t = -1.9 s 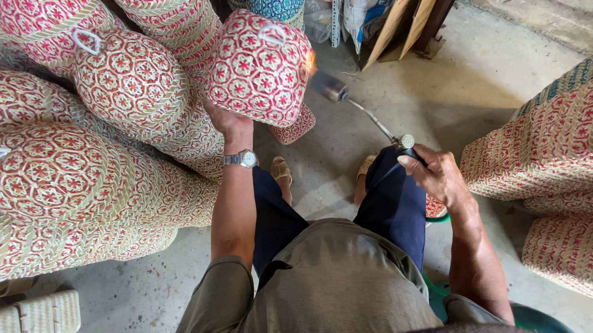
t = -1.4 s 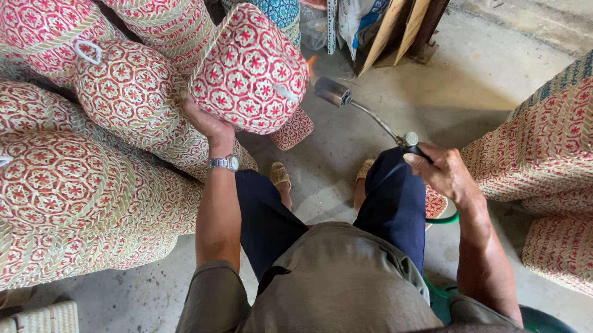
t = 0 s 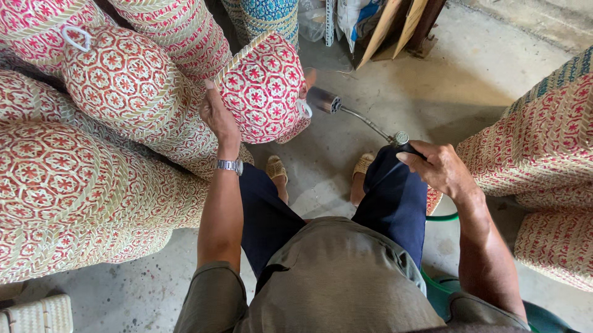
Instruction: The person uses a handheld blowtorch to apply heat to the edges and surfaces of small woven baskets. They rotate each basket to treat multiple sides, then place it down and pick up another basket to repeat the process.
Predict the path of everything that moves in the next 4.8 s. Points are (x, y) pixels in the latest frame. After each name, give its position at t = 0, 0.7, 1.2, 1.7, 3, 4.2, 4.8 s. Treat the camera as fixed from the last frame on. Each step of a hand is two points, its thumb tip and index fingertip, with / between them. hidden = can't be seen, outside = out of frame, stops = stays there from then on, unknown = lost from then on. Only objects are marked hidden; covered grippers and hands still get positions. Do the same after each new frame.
handheld gas blowtorch: (373, 127) (359, 109) (365, 120) (360, 125) (386, 102) (382, 78) (379, 79)
small red-patterned woven basket: (259, 88) (275, 92) (261, 78) (263, 74) (265, 74) (333, 112) (342, 109)
left hand: (208, 84)/(219, 104) (248, 98)/(257, 90) (218, 96)/(229, 79) (213, 96)/(223, 79) (291, 116)/(285, 113) (368, 170)/(366, 163) (352, 107)/(358, 76)
right hand: (400, 154)/(413, 156) (384, 144)/(394, 138) (389, 157)/(403, 157) (389, 153)/(399, 155) (410, 140)/(419, 141) (378, 121)/(398, 118) (389, 121)/(406, 115)

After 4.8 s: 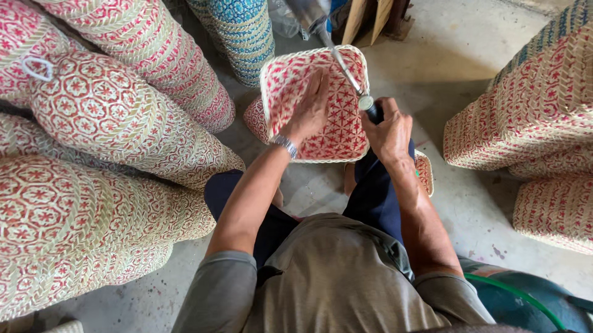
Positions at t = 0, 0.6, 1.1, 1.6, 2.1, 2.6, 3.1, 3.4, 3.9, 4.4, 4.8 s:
handheld gas blowtorch: (346, 70) (358, 75) (316, 106) (337, 102) (317, 118) (311, 135) (313, 128) (318, 126) (321, 137) (347, 123) (350, 111)
small red-patterned woven basket: (315, 105) (326, 131) (299, 96) (286, 103) (287, 94) (262, 90) (234, 94) (231, 94) (253, 94) (257, 94) (267, 105)
left hand: (325, 101)/(326, 69) (286, 99)/(278, 99) (262, 118)/(261, 111) (258, 131)/(258, 120) (269, 135)/(265, 122) (254, 136)/(246, 124) (236, 136)/(220, 129) (238, 135)/(223, 128) (251, 141)/(237, 133) (250, 137)/(242, 126) (250, 141)/(244, 129)
right hand: (362, 111)/(377, 103) (369, 115)/(384, 103) (340, 136)/(352, 131) (355, 131)/(372, 131) (338, 143)/(351, 140) (336, 152)/(343, 146) (337, 155)/(352, 152) (339, 154)/(354, 152) (343, 155)/(357, 153) (364, 150)/(381, 150) (366, 142)/(382, 143)

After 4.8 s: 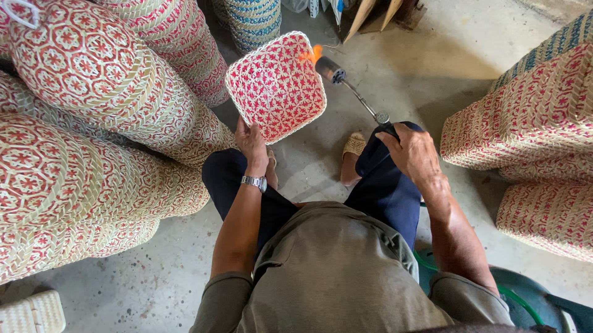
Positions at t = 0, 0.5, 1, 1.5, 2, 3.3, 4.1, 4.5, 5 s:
handheld gas blowtorch: (365, 102) (348, 122) (351, 118) (379, 70) (369, 70) (363, 120) (372, 42) (360, 49) (362, 53)
small red-patterned woven basket: (276, 87) (299, 101) (294, 103) (324, 113) (338, 117) (264, 107) (244, 94) (245, 96) (245, 103)
left hand: (255, 123)/(250, 110) (265, 121)/(265, 114) (257, 123)/(262, 119) (278, 131)/(284, 144) (345, 179)/(349, 149) (241, 107)/(247, 110) (209, 107)/(219, 99) (211, 93)/(220, 86) (217, 93)/(222, 91)
right hand: (378, 135)/(394, 137) (365, 142)/(379, 139) (370, 147)/(381, 140) (370, 113)/(394, 117) (374, 111)/(388, 111) (392, 144)/(402, 153) (383, 70)/(389, 71) (375, 70)/(380, 68) (375, 70)/(381, 68)

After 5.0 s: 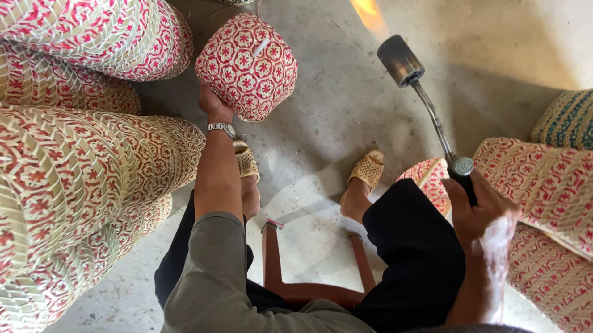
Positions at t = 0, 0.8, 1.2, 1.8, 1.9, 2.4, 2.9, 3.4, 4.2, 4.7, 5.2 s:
handheld gas blowtorch: (439, 130) (431, 124) (422, 139) (429, 133) (430, 138) (465, 145) (515, 150) (510, 135) (523, 188) (384, 277) (422, 266)
small red-patterned woven basket: (246, 67) (253, 68) (277, 83) stops
small red-patterned woven basket: (426, 181) (426, 181) (426, 181) (426, 181) (426, 181) (426, 181) (411, 192) (397, 136) (270, 88) (235, 61) (254, 69)
left hand: (203, 77)/(212, 68) (259, 102)/(225, 71) (260, 101)/(228, 75) (365, 201)/(364, 191) (363, 202)/(363, 191) (388, 192)/(388, 184) (409, 178)/(411, 174) (397, 170)/(397, 162) (283, 173)/(279, 154) (265, 178)/(223, 153) (258, 189)/(217, 160)
right hand: (449, 177)/(461, 172) (443, 179)/(458, 166) (432, 182)/(446, 173) (430, 190)/(447, 171) (433, 188)/(449, 168) (461, 193)/(466, 188) (495, 205)/(511, 196) (496, 192)/(506, 184) (492, 239)/(504, 232) (403, 319)/(416, 304) (428, 308)/(446, 307)

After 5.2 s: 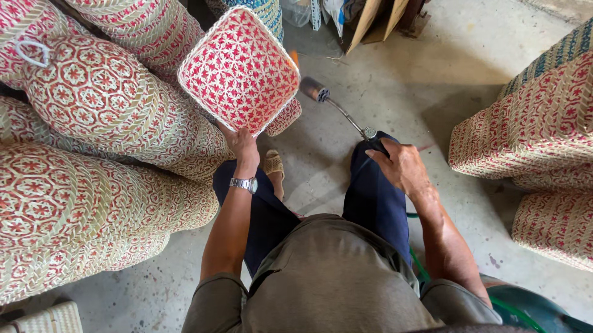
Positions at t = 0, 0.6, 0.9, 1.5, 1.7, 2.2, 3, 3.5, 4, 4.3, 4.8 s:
handheld gas blowtorch: (351, 120) (359, 107) (344, 101) (344, 111) (343, 120) (333, 115) (322, 112) (322, 116) (388, 68) (390, 61) (368, 76)
small red-patterned woven basket: (239, 72) (263, 91) (281, 95) (289, 93) (284, 90) (287, 88) (302, 92) (304, 103) (322, 104) (337, 106) (319, 140)
left hand: (247, 127)/(219, 112) (253, 140)/(229, 119) (268, 135)/(248, 115) (269, 135)/(253, 110) (265, 137)/(245, 112) (269, 135)/(250, 113) (279, 137)/(275, 123) (284, 142)/(276, 127) (310, 156)/(305, 143) (296, 145)/(285, 132) (276, 129)/(274, 133)
right hand: (369, 152)/(384, 153) (375, 140)/(386, 141) (360, 134)/(370, 129) (362, 144)/(376, 144) (361, 149)/(373, 148) (352, 147)/(364, 145) (350, 144)/(360, 139) (347, 148)/(352, 138) (372, 114)/(399, 119) (385, 104)/(403, 106) (377, 110)/(392, 108)

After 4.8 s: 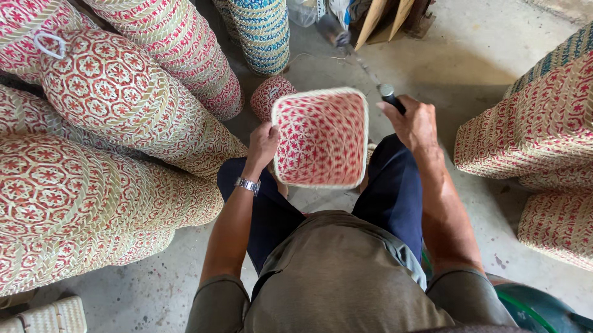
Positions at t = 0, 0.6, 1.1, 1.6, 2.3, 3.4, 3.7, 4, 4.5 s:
handheld gas blowtorch: (369, 71) (317, 128) (330, 129) (322, 100) (345, 138) (381, 116) (387, 119) (374, 124) (364, 127)
small red-patterned woven basket: (320, 138) (280, 94) (257, 87) (285, 94) (237, 74) (252, 85) (262, 82) (263, 84) (266, 91)
left hand: (277, 125)/(276, 130) (258, 132)/(250, 124) (250, 134)/(241, 132) (268, 135)/(259, 128) (235, 121)/(233, 115) (208, 83)/(208, 90) (215, 67)/(216, 59) (232, 61)/(234, 40) (256, 76)/(249, 54)
right hand: (378, 105)/(393, 104) (341, 146)/(352, 144) (352, 149)/(368, 150) (347, 129)/(362, 129) (369, 162)/(381, 162) (402, 146)/(411, 162) (406, 149)/(412, 159) (397, 153)/(404, 160) (385, 155)/(392, 160)

